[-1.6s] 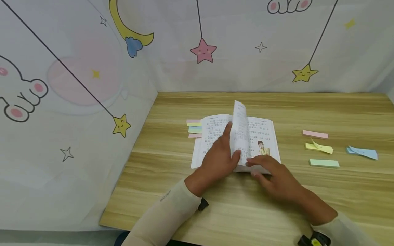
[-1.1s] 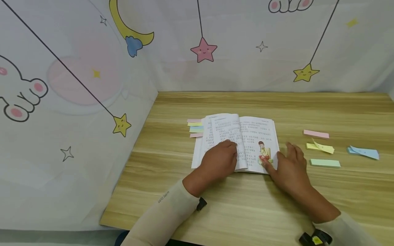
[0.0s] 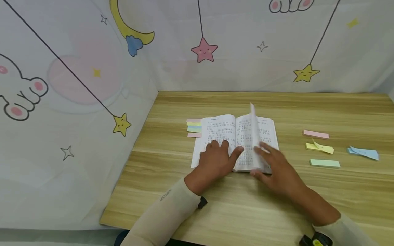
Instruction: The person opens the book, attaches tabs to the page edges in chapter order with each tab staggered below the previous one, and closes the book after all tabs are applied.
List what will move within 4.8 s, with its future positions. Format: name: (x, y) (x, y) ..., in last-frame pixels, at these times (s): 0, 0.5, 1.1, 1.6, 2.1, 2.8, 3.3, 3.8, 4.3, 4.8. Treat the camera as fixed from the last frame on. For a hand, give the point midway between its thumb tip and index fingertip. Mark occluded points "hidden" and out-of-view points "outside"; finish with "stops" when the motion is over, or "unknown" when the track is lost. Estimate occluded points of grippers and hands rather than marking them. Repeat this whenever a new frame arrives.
left hand: (229, 149) (228, 152) (237, 165) (240, 166) (241, 165) (245, 151) (232, 149) (239, 150) (236, 158) (238, 159)
right hand: (250, 160) (267, 159) (260, 165) (263, 166) (263, 161) (261, 149) (262, 167) (266, 158) (263, 168) (267, 153)

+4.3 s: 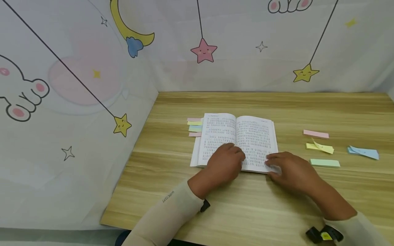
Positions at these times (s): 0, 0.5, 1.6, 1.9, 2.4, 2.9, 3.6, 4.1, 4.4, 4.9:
left hand: (236, 158) (238, 159) (236, 143) (224, 136) (239, 165) (234, 144) (239, 159) (236, 150) (229, 140) (230, 148)
right hand: (263, 168) (267, 153) (264, 154) (261, 164) (264, 164) (268, 156) (268, 161) (269, 156) (265, 159) (265, 159)

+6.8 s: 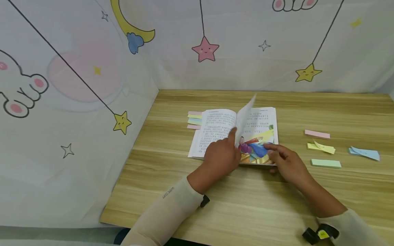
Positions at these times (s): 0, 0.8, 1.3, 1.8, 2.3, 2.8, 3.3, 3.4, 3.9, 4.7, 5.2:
yellow sticky tab: (322, 146) (322, 146) (322, 146) (322, 146) (322, 146) (322, 146) (322, 146) (322, 146) (317, 143) (303, 137) (283, 137)
left hand: (231, 138) (243, 157) (235, 140) (239, 154) (241, 148) (232, 147) (237, 161) stops
right hand: (261, 148) (263, 144) (264, 148) (265, 144) (263, 147) (261, 148) (269, 150) (282, 145) (315, 138) (293, 137) (270, 135)

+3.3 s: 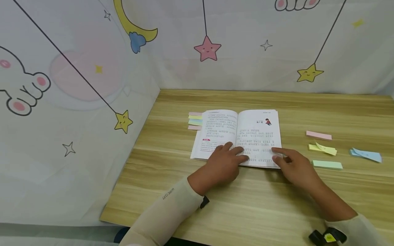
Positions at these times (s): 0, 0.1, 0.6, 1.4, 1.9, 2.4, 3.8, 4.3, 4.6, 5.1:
yellow sticky tab: (323, 148) (323, 148) (318, 144) (304, 138) (284, 137) (282, 137) (194, 129) stops
left hand: (238, 161) (238, 162) (238, 162) (238, 162) (238, 162) (239, 161) (239, 158) (239, 159) (239, 158) (234, 142)
right hand: (270, 150) (283, 146) (316, 139) (294, 138) (271, 136) (270, 136) (273, 158) (266, 160) (263, 155) (267, 156)

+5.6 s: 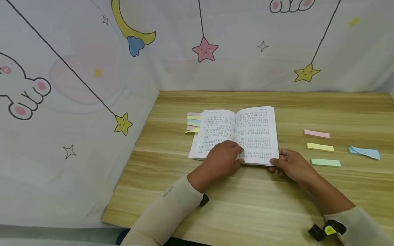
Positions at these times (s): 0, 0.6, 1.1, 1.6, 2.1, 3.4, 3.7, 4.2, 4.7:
left hand: (235, 152) (226, 132) (242, 157) (220, 128) (241, 157) (221, 128) (239, 154) (235, 154) (236, 155)

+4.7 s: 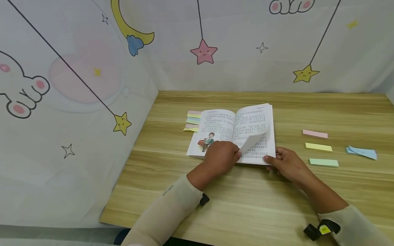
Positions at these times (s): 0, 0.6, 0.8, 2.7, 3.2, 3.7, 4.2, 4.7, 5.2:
blue sticky tab: (361, 152) (361, 152) (361, 152) hidden (349, 149) (334, 145) (318, 140) (280, 140) (280, 142)
right hand: (261, 153) (259, 154) (259, 155) (343, 139) (342, 146) (348, 139) (302, 138) (274, 138) (268, 141)

